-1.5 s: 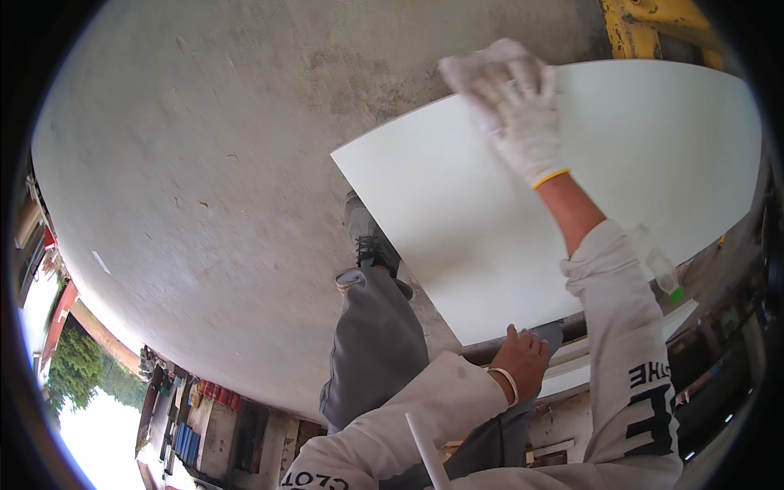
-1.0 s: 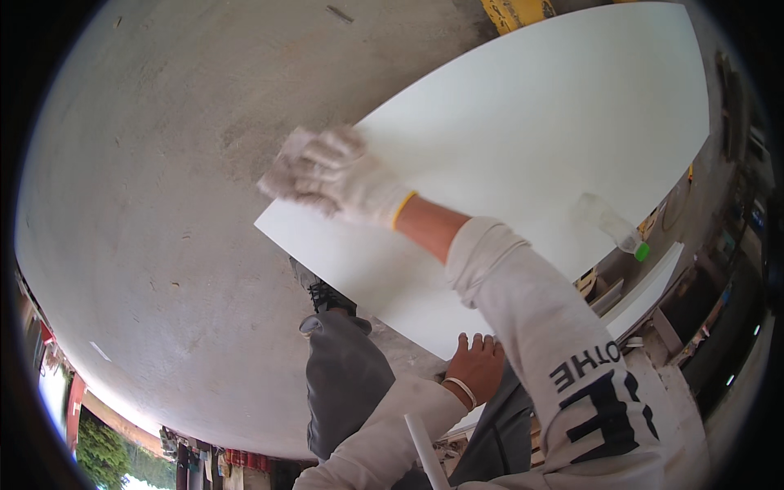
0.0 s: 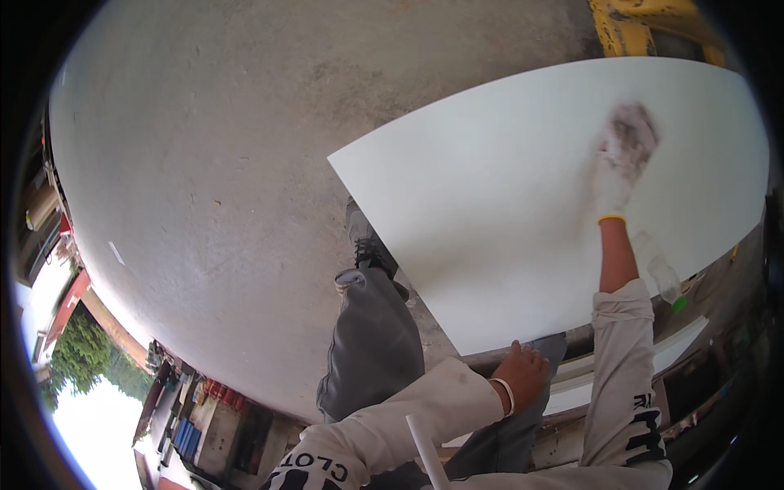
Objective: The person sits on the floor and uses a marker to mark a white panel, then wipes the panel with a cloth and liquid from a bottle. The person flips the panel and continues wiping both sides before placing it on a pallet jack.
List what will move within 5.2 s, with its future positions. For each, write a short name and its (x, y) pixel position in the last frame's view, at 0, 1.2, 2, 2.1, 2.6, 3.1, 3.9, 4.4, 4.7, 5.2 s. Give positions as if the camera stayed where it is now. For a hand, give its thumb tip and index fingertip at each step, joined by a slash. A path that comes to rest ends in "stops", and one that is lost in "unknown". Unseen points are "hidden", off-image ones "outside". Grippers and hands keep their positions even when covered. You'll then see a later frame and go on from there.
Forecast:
pinkish-white wiping cloth: (630, 132) (611, 277) (580, 360) (587, 366) (701, 323) (706, 254) (682, 276) (687, 253) (634, 282) (491, 322)
clear plastic bottle with green cap: (662, 272) (662, 272) (662, 272) (662, 272) (662, 272) (700, 278) (670, 317) (661, 277) stops
left hand: (533, 381)/(541, 356) (491, 341)/(482, 324) (515, 363)/(512, 345) (513, 362)/(509, 345) (611, 290)/(616, 259) (670, 276)/(672, 261) (641, 306)/(646, 297) (636, 258)/(621, 239) (625, 356)/(620, 348) (655, 348)/(653, 337)
right hand: (594, 149)/(599, 125) (602, 307)/(599, 289) (608, 360)/(598, 351) (620, 366)/(610, 355) (707, 339)/(703, 325) (713, 263)/(708, 257) (702, 267)/(686, 266) (688, 280)/(684, 269) (640, 299)/(627, 296) (509, 333)/(494, 333)

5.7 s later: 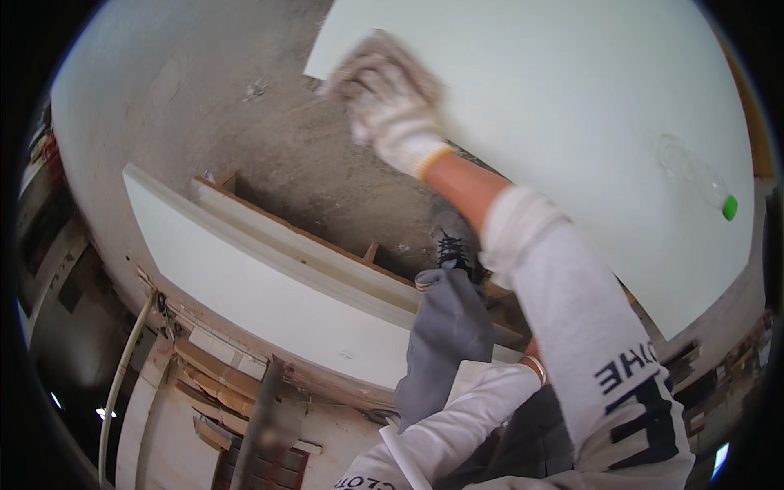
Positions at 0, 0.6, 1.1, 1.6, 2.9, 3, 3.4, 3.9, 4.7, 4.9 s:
pinkish-white wiping cloth: (380, 73) (611, 258) (530, 180) (634, 289) (638, 298) (647, 314) (631, 281) (648, 312) (688, 225) (706, 248)
clear plastic bottle with green cap: (696, 175) (696, 175) (696, 175) (696, 175) (696, 175) (696, 175) (696, 175) (696, 175) (704, 166) (724, 256)
left hand: (570, 351)/(576, 332) (554, 352)/(561, 330) (534, 370)/(535, 352) (539, 349)/(544, 335) (537, 256)/(546, 217) (534, 247)/(539, 207) (574, 247)/(567, 221) (576, 183)/(552, 137) (672, 160)/(674, 132) (704, 236)/(711, 231)
right hand: (374, 126)/(364, 98) (594, 286)/(592, 265) (514, 220)/(519, 188) (609, 287)/(621, 276) (624, 304)/(634, 293) (634, 311)/(645, 305) (621, 294)/(630, 278) (641, 309)/(646, 302) (699, 232)/(694, 224) (713, 253)/(708, 242)

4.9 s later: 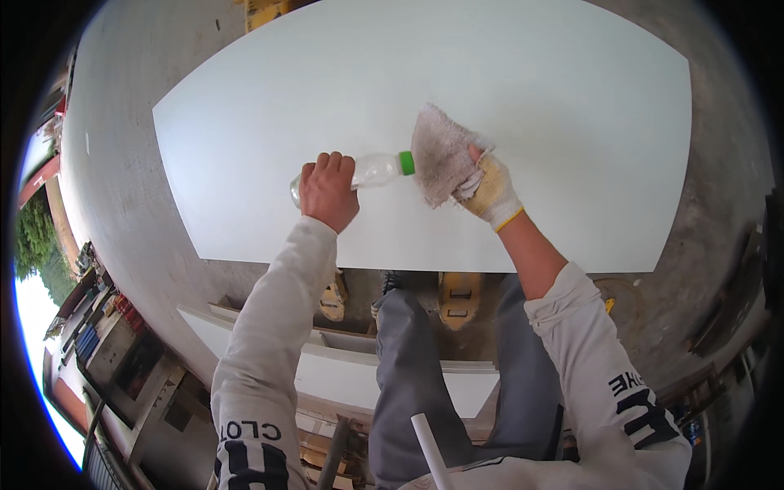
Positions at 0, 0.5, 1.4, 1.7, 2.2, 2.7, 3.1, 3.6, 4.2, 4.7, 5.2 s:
pinkish-white wiping cloth: (445, 154) (484, 158) (390, 21) (268, 31) outside outside outside (345, 0) (611, 15) outside outside
clear plastic bottle with green cap: (359, 173) (400, 169) (265, 172) stops
left hand: (343, 181)/(344, 167) (370, 180)/(375, 169) (364, 96)/(338, 83) (355, 77)/(332, 74) (360, 96)/(326, 81) unknown
right hand: (475, 143)/(457, 139) (512, 158)/(490, 154) (381, 48)/(371, 26) (260, 60)/(254, 42) outside outside (386, 10)/outside (332, 27)/(325, 13) (588, 14)/(593, 3) (519, 4)/outside (493, 1)/outside

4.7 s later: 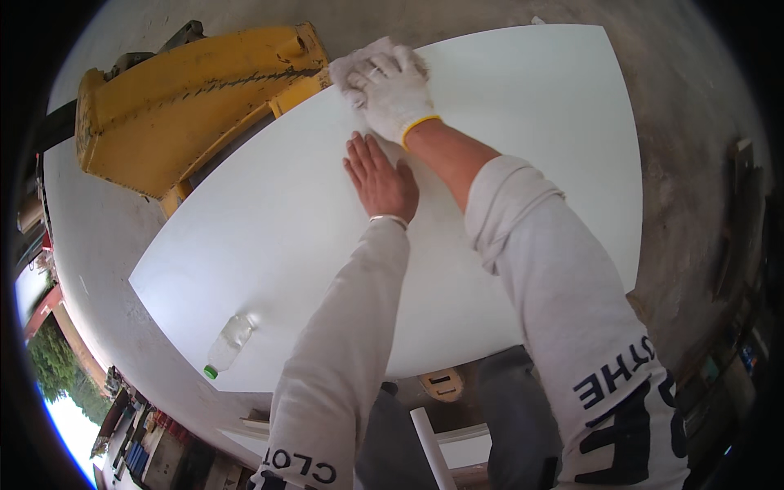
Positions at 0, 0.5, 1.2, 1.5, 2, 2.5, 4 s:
pinkish-white wiping cloth: (374, 66) (344, 85) (531, 24) (529, 26) (591, 26) stops
left hand: (396, 167)/(363, 141) (421, 160)/(382, 136) (408, 160)/(366, 136) stops
right hand: (361, 97)/(354, 76) (333, 111)/(327, 91) (520, 43)/(512, 26) (532, 37)/(525, 21) (562, 33)/(565, 20) (583, 36)/(589, 26) (570, 40)/(576, 24)

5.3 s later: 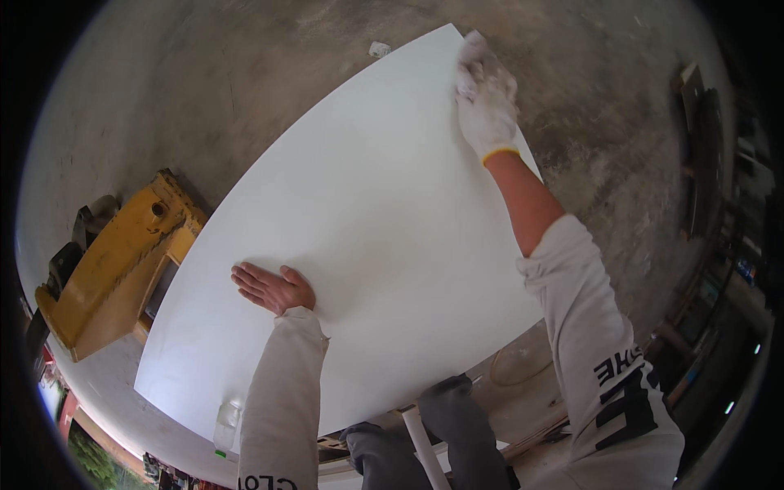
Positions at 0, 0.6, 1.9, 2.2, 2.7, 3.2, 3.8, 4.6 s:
pinkish-white wiping cloth: (480, 64) (460, 28) (557, 240) (542, 200) (561, 258) (571, 272) (536, 195) (433, 33)
left hand: (280, 266)/(241, 264) (284, 260)/(245, 257) (234, 239)/(205, 238) (228, 235)/(202, 236) (232, 225)/(209, 225) (242, 224)/(219, 223) (249, 243)/(221, 238) (257, 254)/(228, 247)
right hand: (467, 98)/(483, 69) (453, 59)/(459, 33) (541, 250)/(555, 233) (528, 213)/(532, 196) (542, 269)/(557, 253) (555, 280)/(567, 269) (521, 206)/(536, 185) (394, 51)/(399, 26)

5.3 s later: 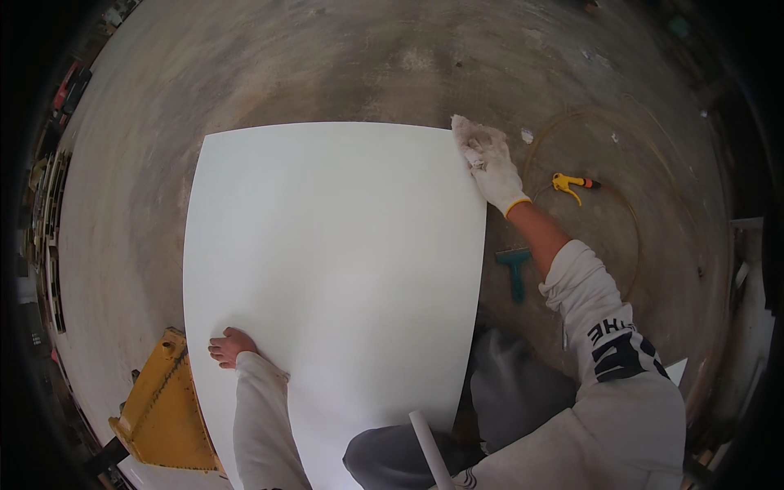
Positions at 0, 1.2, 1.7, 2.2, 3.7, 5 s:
pinkish-white wiping cloth: (477, 138) (473, 196) (469, 213) (456, 243) (458, 267) (431, 450)
left hand: (224, 334)/(212, 341) (219, 334)/(210, 342) (209, 335)/(202, 343) (214, 339)/(202, 345) (318, 352)/(286, 341) (471, 477)/(438, 474)
right hand: (471, 160)/(471, 140) (479, 241)/(466, 223) (477, 253)/(457, 239) (466, 283)/(448, 268) (474, 311)/(455, 300) (454, 458)/(437, 462)

